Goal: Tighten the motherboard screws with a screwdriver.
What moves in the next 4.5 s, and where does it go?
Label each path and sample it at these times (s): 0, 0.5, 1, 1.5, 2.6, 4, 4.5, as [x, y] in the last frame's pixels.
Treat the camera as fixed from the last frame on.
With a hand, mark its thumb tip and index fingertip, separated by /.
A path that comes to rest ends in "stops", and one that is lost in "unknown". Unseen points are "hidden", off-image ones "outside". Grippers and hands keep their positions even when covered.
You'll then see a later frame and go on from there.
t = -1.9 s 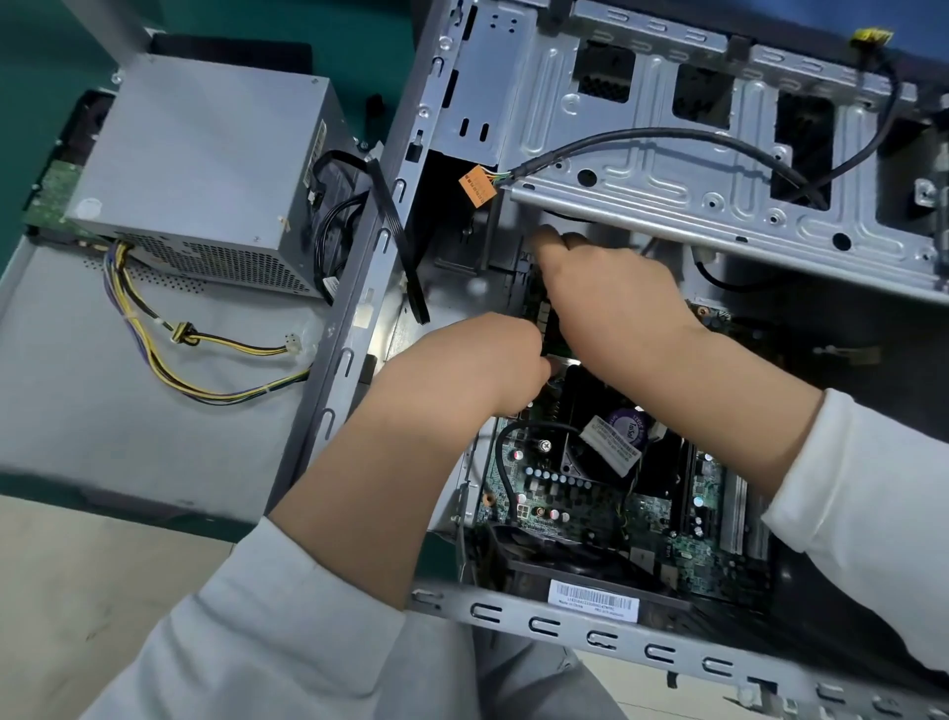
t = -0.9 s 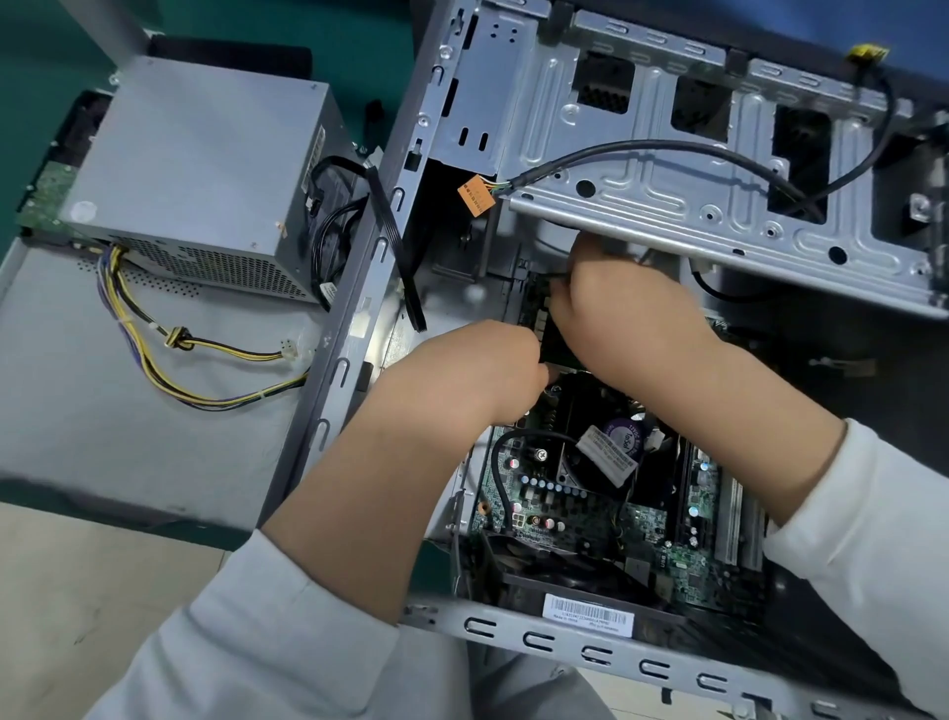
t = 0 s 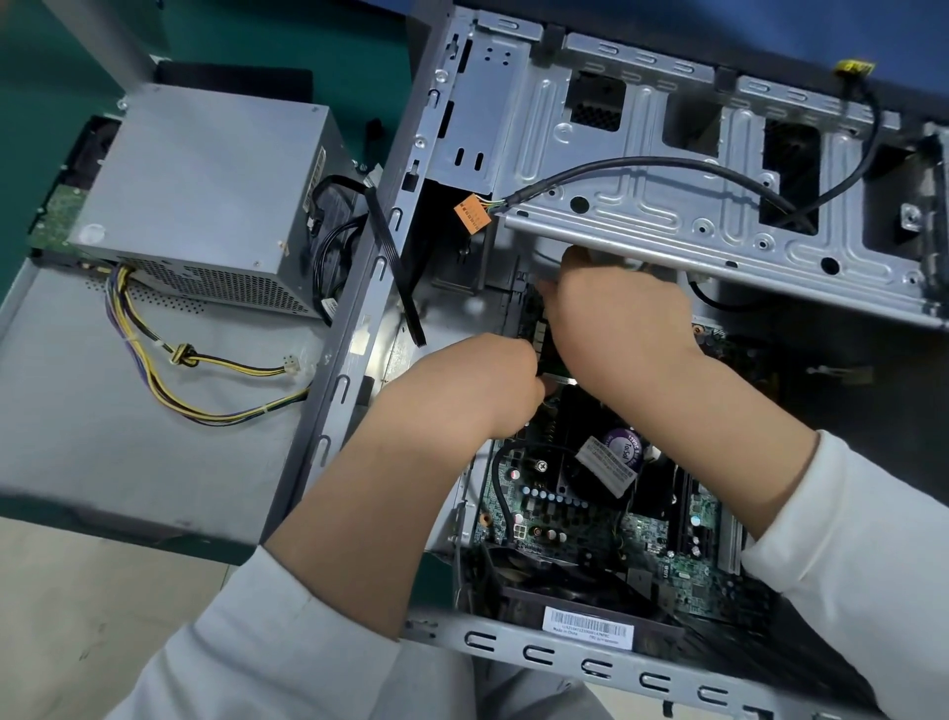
right hand: [569, 302]/[571, 292] [588, 304]/[576, 290] [582, 308]/[580, 274] [580, 304]/[572, 286] [580, 315]/[567, 298] [580, 314]/[559, 282] [563, 316]/[554, 297]

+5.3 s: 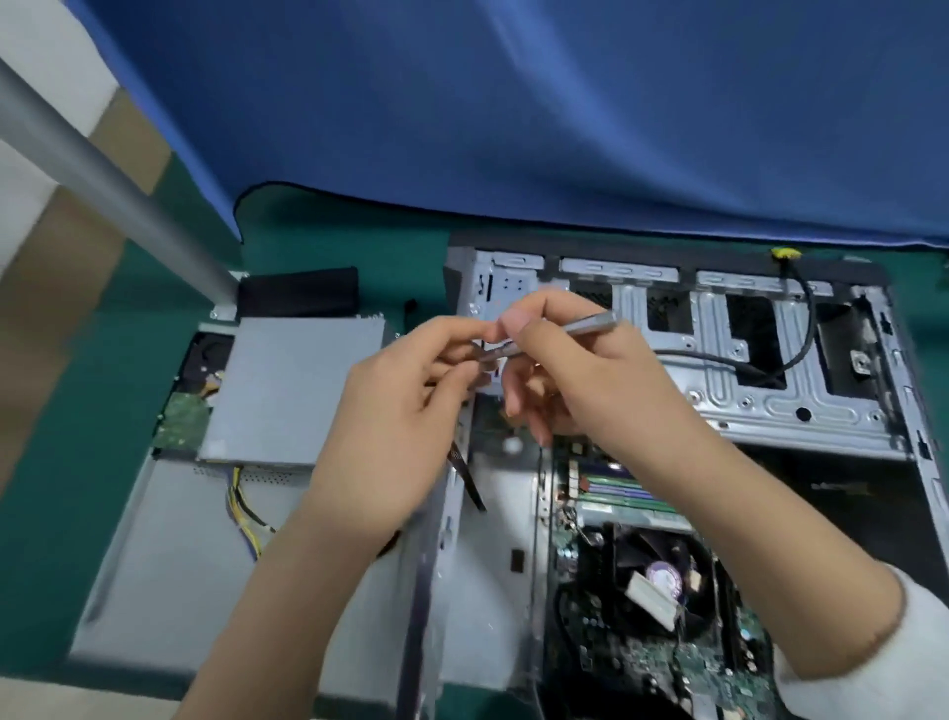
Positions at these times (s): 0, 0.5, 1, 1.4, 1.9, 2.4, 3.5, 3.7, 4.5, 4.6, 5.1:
slim gray screwdriver: [552, 336] [479, 267] [483, 264] [482, 264] [479, 273] [483, 268] [702, 512] [749, 568] [785, 584] [780, 584] [778, 576]
small metal screw: hidden hidden hidden hidden hidden hidden [590, 459] [644, 517] [666, 538] stops
left hand: [473, 363]/[513, 332] [340, 281]/[359, 278] [358, 318]/[363, 306] [361, 319]/[361, 315] [364, 319]/[363, 317] [372, 318]/[372, 316] [570, 475]/[589, 472] [632, 531]/[639, 521] [658, 544]/[665, 526] stops
right hand: [504, 312]/[499, 346] [450, 247]/[448, 252] [455, 247]/[452, 255] [457, 247]/[454, 254] [454, 259]/[453, 263] [455, 253]/[455, 259] [658, 487]/[646, 466] [700, 546]/[729, 535] [758, 570]/[768, 580] [754, 571]/[764, 581] [756, 559]/[764, 575]

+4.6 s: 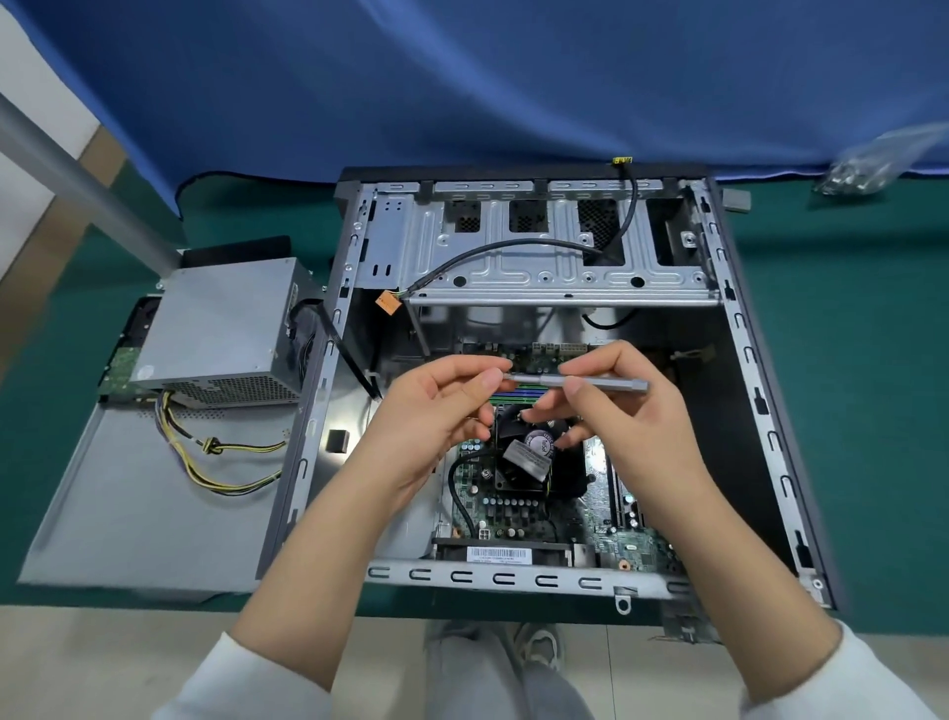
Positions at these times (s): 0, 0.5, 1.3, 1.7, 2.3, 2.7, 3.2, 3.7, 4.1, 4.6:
slim gray screwdriver: [580, 382] [582, 378] [582, 377] [656, 353] [627, 340] [624, 340] [621, 340] [621, 341] hidden hidden
small metal screw: [506, 376] [510, 375] [509, 378] [607, 363] hidden hidden hidden hidden hidden hidden
left hand: [496, 379]/[508, 368] [504, 380]/[513, 368] [521, 388]/[515, 354] [551, 429]/[535, 374] [545, 426]/[551, 387] stops
right hand: [563, 378]/[565, 379] [567, 370]/[568, 377] [574, 365]/[572, 377] [641, 344]/[640, 343] [639, 329]/[637, 343] [637, 336]/[630, 349] [634, 336]/[627, 349] [632, 337]/[625, 350] [621, 334]/[632, 359] [625, 339]/[635, 353]

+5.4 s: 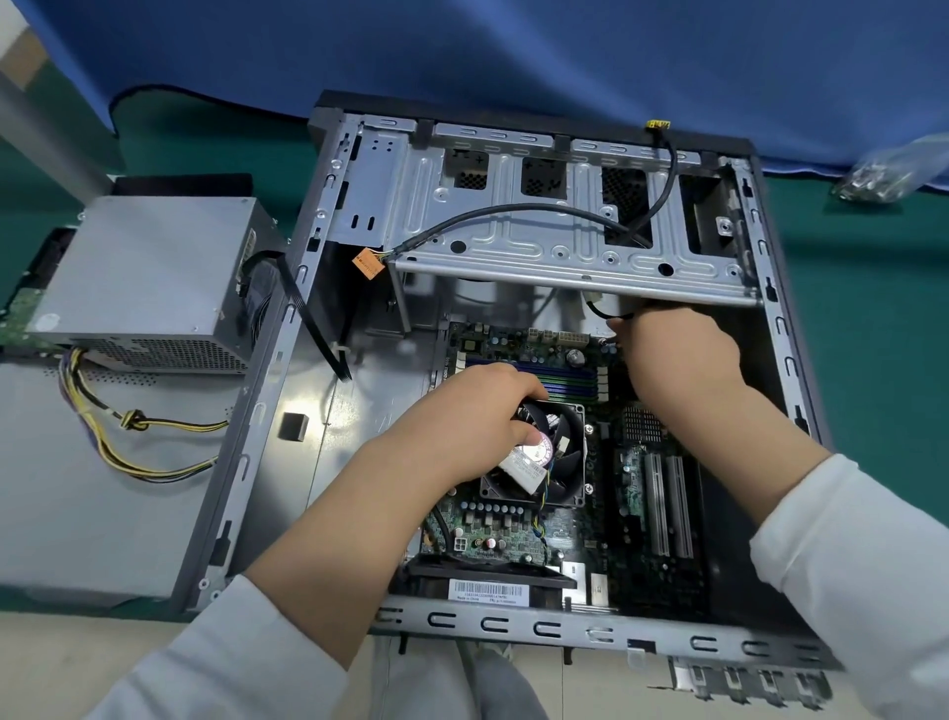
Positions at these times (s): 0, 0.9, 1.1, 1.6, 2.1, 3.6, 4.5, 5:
right hand: [630, 332]/[638, 336] [653, 351]/[637, 344] [659, 359]/[640, 353] [637, 345]/[628, 337] [636, 344]/[626, 344] [643, 345]/[640, 353] [649, 356]/[643, 365] [646, 359]/[644, 367]

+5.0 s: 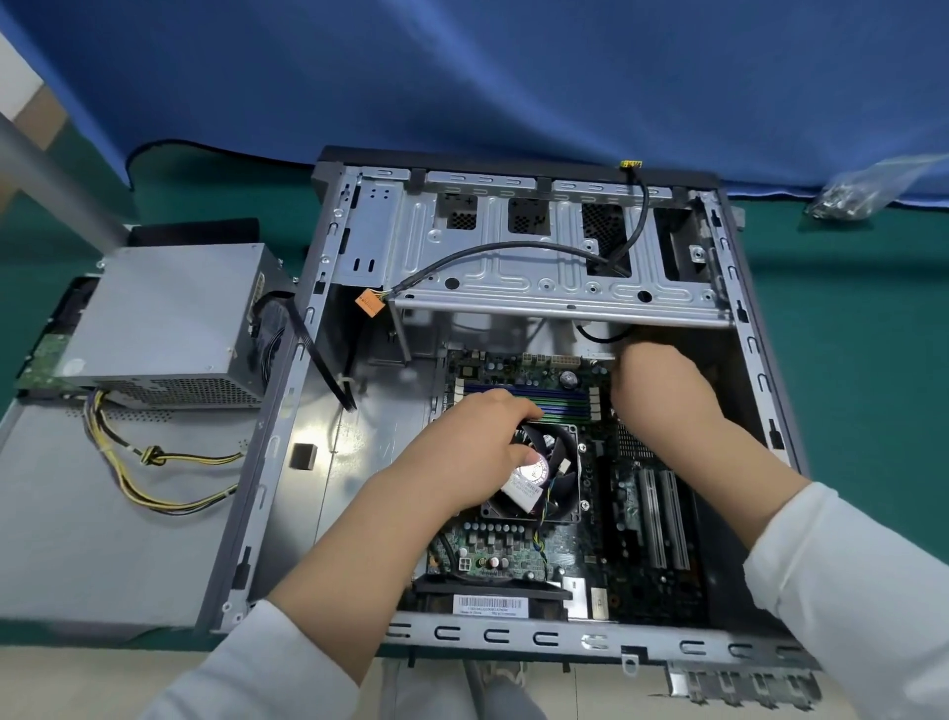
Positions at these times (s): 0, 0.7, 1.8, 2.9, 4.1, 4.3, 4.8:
slim gray screwdriver: hidden [454, 237] [355, 170] [371, 179] [561, 387] [557, 392] [553, 388]
left hand: [538, 446]/[542, 400] [379, 271]/[410, 266] [277, 255]/[279, 258] [276, 209]/[285, 200] [460, 387]/[474, 379] [464, 393]/[475, 378] [470, 393]/[484, 378]
right hand: [634, 378]/[632, 386] [423, 224]/[431, 245] [331, 143]/[330, 155] [336, 152]/[329, 137] [547, 386]/[548, 385] [539, 391]/[539, 391] [540, 379]/[539, 391]

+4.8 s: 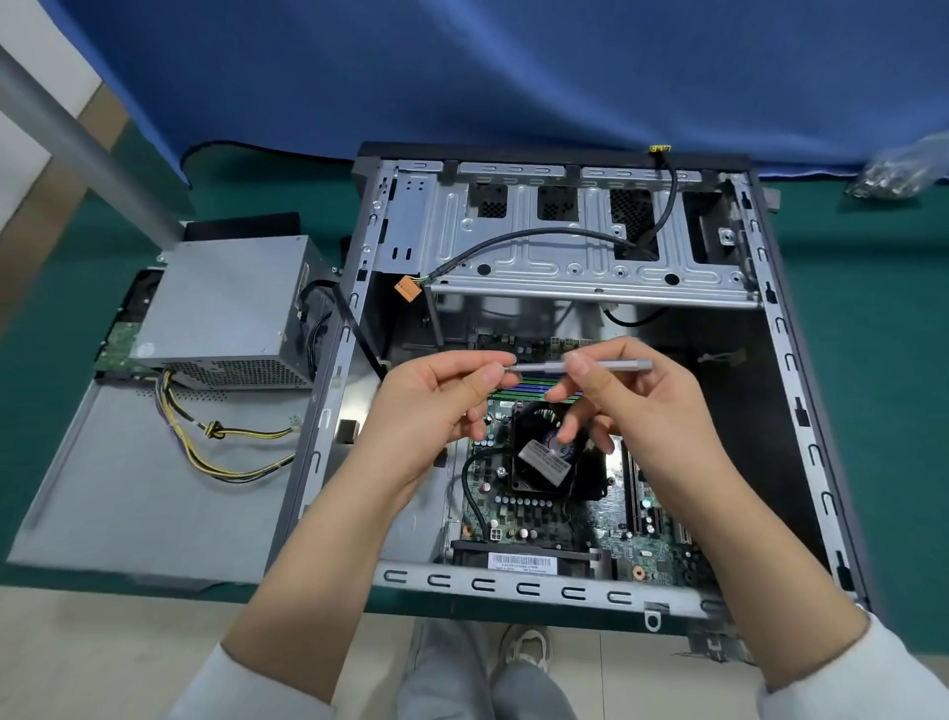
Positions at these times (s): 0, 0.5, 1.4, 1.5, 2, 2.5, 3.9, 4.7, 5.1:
slim gray screwdriver: [581, 367] [590, 357] [523, 339] [512, 344] [487, 377] [486, 378] [476, 384] [478, 383] hidden
small metal screw: [506, 368] [512, 354] [476, 354] hidden hidden hidden hidden hidden hidden
left hand: [502, 373]/[515, 358] [504, 360]/[476, 325] [467, 421]/[454, 448] [455, 440]/[449, 446] [453, 457]/[463, 460] [463, 450]/[472, 452] stops
right hand: [569, 358]/[568, 369] [585, 350]/[581, 357] [505, 334]/[505, 335] [492, 345]/[495, 347] [475, 382]/[474, 375] [477, 384]/[474, 376] [493, 369]/[497, 367] [501, 369]/[490, 356] [514, 363]/[480, 362]

